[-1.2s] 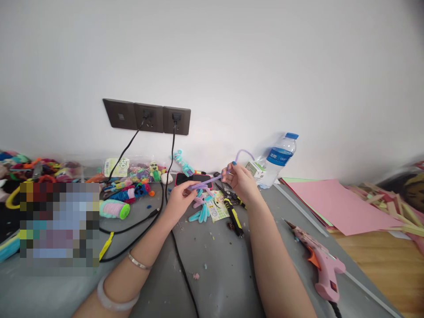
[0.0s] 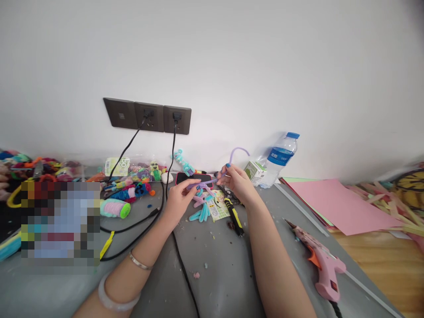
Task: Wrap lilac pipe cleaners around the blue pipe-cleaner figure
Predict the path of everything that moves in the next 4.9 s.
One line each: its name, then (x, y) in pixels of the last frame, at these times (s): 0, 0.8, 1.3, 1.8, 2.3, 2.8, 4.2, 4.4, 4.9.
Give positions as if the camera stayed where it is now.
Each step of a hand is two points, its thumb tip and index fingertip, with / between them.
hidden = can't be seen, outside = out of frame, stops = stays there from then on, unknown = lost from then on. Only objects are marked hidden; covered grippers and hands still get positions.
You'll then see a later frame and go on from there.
left hand: (196, 187)/(201, 182) (198, 188)/(200, 184) (199, 190)/(203, 184) (200, 190)/(205, 187) (207, 194)/(210, 194) (207, 197)/(205, 187) (211, 207)/(205, 208) (210, 207)/(204, 209) (198, 189)/(198, 188)
right hand: (226, 164)/(224, 173) (209, 183)/(209, 183) (210, 183)/(210, 185) (213, 187)/(212, 188) (216, 195)/(214, 196) (217, 181)/(217, 182) (208, 189)/(207, 187) (208, 189)/(208, 185) (211, 179)/(212, 177)

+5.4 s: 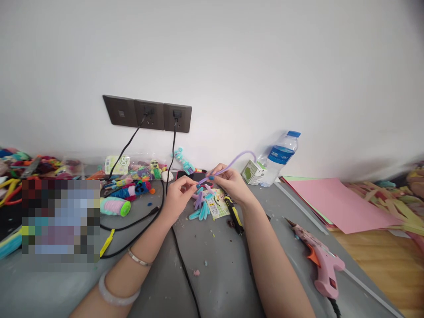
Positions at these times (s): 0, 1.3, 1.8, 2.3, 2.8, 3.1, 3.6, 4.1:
lilac pipe cleaner: (223, 170) (208, 182) (209, 180) (207, 183) (209, 182) (213, 180) (215, 185) (212, 178)
left hand: (198, 185)/(198, 187) (190, 176)/(188, 174) (191, 177)/(190, 177) (198, 180)/(194, 180) (198, 182)/(192, 183) (200, 185)/(195, 186) (197, 182)/(194, 184) (197, 182)/(192, 183)
right hand: (211, 177)/(213, 176) (193, 184)/(195, 183) (194, 183)/(197, 182) (206, 170)/(199, 178) (202, 176)/(199, 184) (205, 173)/(202, 184) (202, 191)/(202, 189) (201, 185)/(202, 185)

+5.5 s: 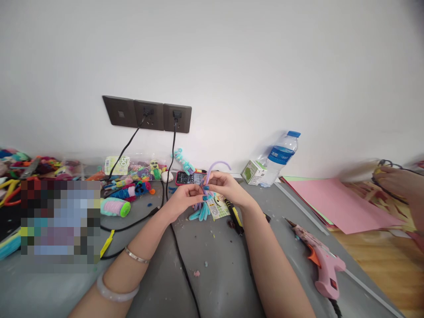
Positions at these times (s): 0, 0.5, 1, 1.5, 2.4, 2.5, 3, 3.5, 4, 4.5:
lilac pipe cleaner: (209, 173) (210, 171) (209, 172) (208, 173) (206, 183) (206, 182) (207, 178) (208, 175) (211, 182) (213, 179)
left hand: (209, 196)/(202, 196) (199, 190)/(198, 191) (197, 191)/(195, 195) (196, 190)/(193, 192) (195, 180)/(191, 181) (195, 180)/(191, 180) (192, 177)/(190, 177) (199, 183)/(198, 181) (210, 201)/(209, 202) (196, 182)/(195, 180)
right hand: (205, 186)/(206, 185) (204, 178)/(207, 177) (202, 179)/(206, 178) (206, 175)/(207, 176) (197, 184)/(195, 186) (197, 184)/(195, 185) (198, 182)/(197, 183) (203, 180)/(201, 182) (206, 187)/(206, 187) (212, 180)/(211, 181)

